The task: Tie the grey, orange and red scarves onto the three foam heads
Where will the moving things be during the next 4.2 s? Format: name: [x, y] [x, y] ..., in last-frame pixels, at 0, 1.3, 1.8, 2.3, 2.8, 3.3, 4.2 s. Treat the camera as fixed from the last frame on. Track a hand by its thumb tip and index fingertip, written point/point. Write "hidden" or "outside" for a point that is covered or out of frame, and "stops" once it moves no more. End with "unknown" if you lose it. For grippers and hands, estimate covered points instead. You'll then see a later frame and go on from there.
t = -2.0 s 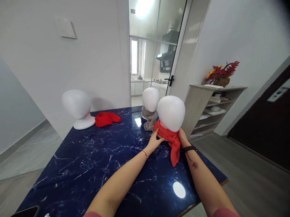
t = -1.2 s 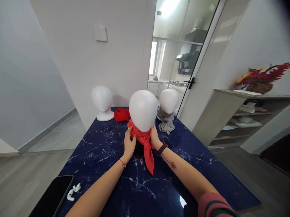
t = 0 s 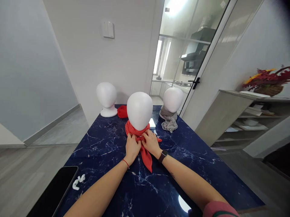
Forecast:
left hand: [137, 140]/[138, 139] [126, 138]/[128, 133] [134, 138]/[138, 139] [142, 141]/[143, 136] [129, 134]/[132, 138] [132, 136]/[127, 128] [136, 138]/[127, 125]
right hand: [144, 139]/[142, 137] [148, 135]/[147, 136] [148, 135]/[147, 136] [151, 132]/[150, 132] [158, 130]/[157, 130] [154, 131]/[159, 126] [160, 112]/[161, 108]

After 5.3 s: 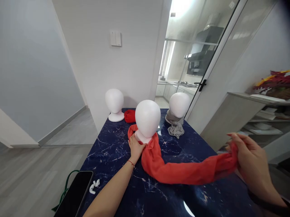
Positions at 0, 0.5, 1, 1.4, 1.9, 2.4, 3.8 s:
white foam head: [147, 121] [147, 120] [148, 120] [143, 109] [108, 111] [104, 116] [109, 117]
orange scarf: hidden [163, 157] [168, 155] [172, 140] [166, 130] [155, 133] [153, 140]
left hand: [144, 142]/[136, 133] [145, 142]/[137, 133] [150, 134]/[139, 124] [146, 126]/[139, 119] [114, 125]/[107, 120] [110, 130]/[103, 124] [113, 130]/[107, 124]

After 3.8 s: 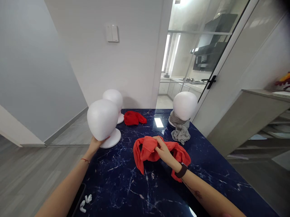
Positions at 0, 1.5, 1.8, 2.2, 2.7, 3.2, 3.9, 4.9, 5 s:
orange scarf: [153, 149] [152, 151] [136, 147] [142, 147] [146, 159] [142, 154] [134, 136] [131, 134] [131, 134]
left hand: [110, 136]/[104, 129] [114, 164]/[115, 154] unknown
right hand: [154, 145]/[150, 141] [147, 148]/[142, 141] [135, 138]/[133, 134] [146, 140]/[141, 135] [151, 156]/[150, 151] [145, 148]/[142, 143] [143, 134]/[145, 127] [177, 127]/[182, 124] [178, 125]/[182, 124]

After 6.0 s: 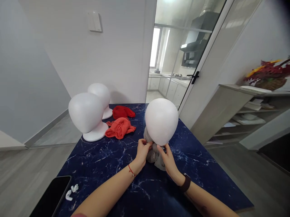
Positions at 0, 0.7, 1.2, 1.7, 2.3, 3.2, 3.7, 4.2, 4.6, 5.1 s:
grey scarf: [155, 153] [157, 154] [155, 154] [158, 155] [157, 169] [145, 137] [185, 169] [155, 150] [152, 148] [161, 160]
left hand: [151, 142]/[147, 141] [153, 150]/[151, 145] [153, 147]/[152, 145] [152, 146]/[151, 144] [148, 144]/[146, 141] [148, 147]/[141, 134] [147, 146]/[142, 136] stops
right hand: [158, 146]/[159, 144] [160, 150]/[165, 151] [161, 156]/[156, 153] [166, 160]/[160, 160] [167, 147]/[170, 142] [149, 87]/[146, 85] [227, 137]/[221, 130] [183, 143]/[181, 143] [164, 88]/[162, 87] [174, 129]/[171, 129]

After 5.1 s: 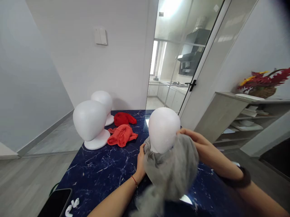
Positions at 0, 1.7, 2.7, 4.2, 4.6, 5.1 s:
white foam head: [164, 131] [167, 133] hidden [79, 156] stops
grey scarf: [169, 169] [128, 143] [129, 160] [127, 166] stops
left hand: [150, 153]/[146, 144] [121, 149]/[120, 144] [126, 167]/[131, 156] outside [131, 205]/[135, 208] [158, 197]/[164, 198]
right hand: [181, 137]/[177, 137] [135, 134]/[135, 131] unknown

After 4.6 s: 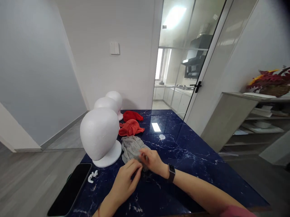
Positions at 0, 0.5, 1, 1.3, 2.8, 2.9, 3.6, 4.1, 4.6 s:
left hand: [140, 169]/[143, 173] [162, 174]/[168, 174] [159, 171]/[162, 172] [158, 171]/[161, 173] unknown
right hand: [141, 156]/[137, 152] [152, 146]/[151, 148] [153, 144]/[153, 146] [152, 146]/[152, 147] [154, 145]/[152, 149] stops

